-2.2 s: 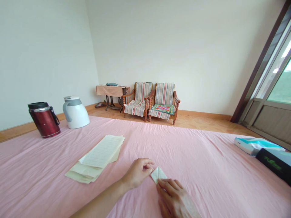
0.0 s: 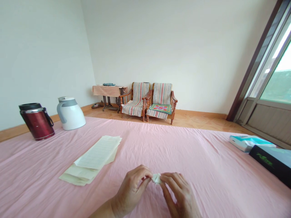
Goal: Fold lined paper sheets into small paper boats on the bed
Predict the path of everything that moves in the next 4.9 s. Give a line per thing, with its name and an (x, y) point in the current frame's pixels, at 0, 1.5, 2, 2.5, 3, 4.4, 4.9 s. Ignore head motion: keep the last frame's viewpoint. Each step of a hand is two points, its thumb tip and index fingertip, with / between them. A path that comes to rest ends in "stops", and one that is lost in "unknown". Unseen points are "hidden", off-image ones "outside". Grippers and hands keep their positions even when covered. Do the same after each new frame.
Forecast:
left hand: (151, 177)/(154, 181) (153, 180)/(157, 183) (154, 181)/(155, 190) (149, 175)/(154, 180) (148, 168)/(147, 170) (139, 177)/(143, 179) (142, 172)/(146, 177)
right hand: (165, 184)/(159, 182) (166, 183)/(161, 185) (167, 185)/(164, 191) (169, 184)/(166, 189) (173, 175)/(171, 178) (174, 181)/(171, 180) (173, 185)/(163, 179)

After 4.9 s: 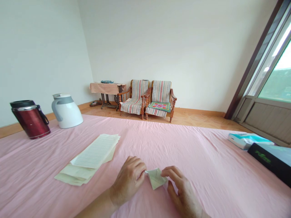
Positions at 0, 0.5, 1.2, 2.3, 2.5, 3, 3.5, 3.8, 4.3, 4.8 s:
small folded paper boat: (156, 178) (156, 175) (158, 173) (158, 172) (157, 171) (158, 170) (157, 169) (157, 169) (157, 169) (157, 172)
left hand: (141, 171)/(144, 176) (141, 170)/(146, 172) (148, 179)/(159, 171) (153, 176)/(154, 182) (152, 175)/(154, 182) (152, 174)/(153, 180) (149, 172)/(153, 174) (152, 172)/(155, 178) (154, 170)/(155, 180) (154, 176)/(158, 179)
right hand: (172, 184)/(162, 178) (172, 190)/(163, 182) (165, 177)/(160, 178) (167, 177)/(161, 179) (168, 175)/(161, 178) (167, 172)/(161, 174) (165, 174)/(159, 170) (166, 173)/(160, 174) (166, 172)/(159, 175) (165, 167)/(162, 161)

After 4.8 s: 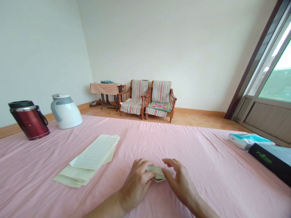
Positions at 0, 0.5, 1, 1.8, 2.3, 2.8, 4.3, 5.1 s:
small folded paper boat: (157, 174) (158, 175) (159, 174) (157, 169) (157, 169) (158, 171) (155, 170) (156, 167)
left hand: (154, 177)/(158, 180) (152, 177)/(156, 181) (151, 175)/(153, 179) (144, 172)/(151, 170) (145, 170)/(147, 173) (141, 170)/(148, 158) (149, 175)/(152, 177) (149, 172)/(149, 174)
right hand: (165, 169)/(162, 162) (166, 174)/(161, 175) (165, 173)/(162, 177) (171, 174)/(166, 175) (172, 173)/(168, 175) (174, 173)/(167, 169) (165, 176)/(157, 175) (161, 172)/(163, 174)

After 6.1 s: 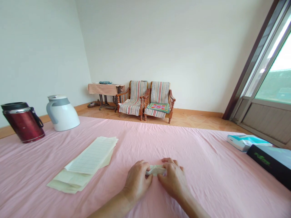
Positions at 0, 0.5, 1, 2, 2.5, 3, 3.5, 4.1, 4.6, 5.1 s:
left hand: (147, 175)/(148, 177) (147, 174)/(148, 167) (148, 175)/(150, 170) (144, 177)/(150, 181) (145, 178)/(151, 181) (147, 174)/(149, 177) (150, 170)/(149, 178) (149, 170)/(150, 177) stops
right hand: (164, 173)/(161, 173) (168, 173)/(165, 163) (168, 187)/(158, 181) (154, 187)/(149, 173) (155, 186)/(150, 176) (164, 176)/(158, 175) (159, 172)/(152, 175) (156, 169)/(153, 175) stops

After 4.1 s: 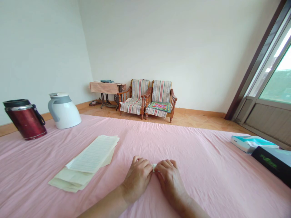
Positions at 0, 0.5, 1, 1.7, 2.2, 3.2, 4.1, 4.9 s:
small folded paper boat: (154, 167) (154, 166) (154, 166) (155, 168) (155, 167) (154, 169) (155, 169) (155, 173)
left hand: (151, 170)/(152, 177) (151, 170)/(152, 177) (150, 169)/(152, 175) (148, 169)/(151, 172) (149, 168)/(151, 171) (146, 170)/(150, 169) (148, 172)/(151, 171) (153, 175)/(154, 183)
right hand: (159, 169)/(156, 175) (159, 169)/(156, 173) (160, 168)/(157, 173) (160, 168)/(157, 171) (159, 169)/(157, 172) (164, 170)/(159, 167) (164, 173)/(159, 168) (165, 181)/(155, 180)

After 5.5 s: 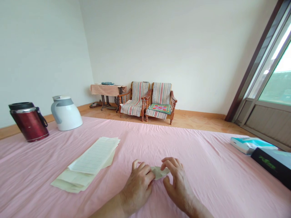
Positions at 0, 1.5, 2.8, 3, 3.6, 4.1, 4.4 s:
small folded paper boat: (159, 173) (187, 140) (186, 141) (186, 141) (170, 150) (163, 158) (163, 159)
left hand: (150, 180)/(156, 183) (151, 169)/(152, 172) (150, 170)/(153, 173) (150, 171)/(153, 174) (158, 163)/(158, 166) (161, 159)/(161, 156) (162, 155)/(161, 157)
right hand: (170, 179)/(162, 172) (193, 146)/(191, 147) (192, 147)/(190, 149) (192, 149)/(190, 151) (176, 159)/(173, 162) (172, 154)/(173, 160) (165, 157)/(167, 155)

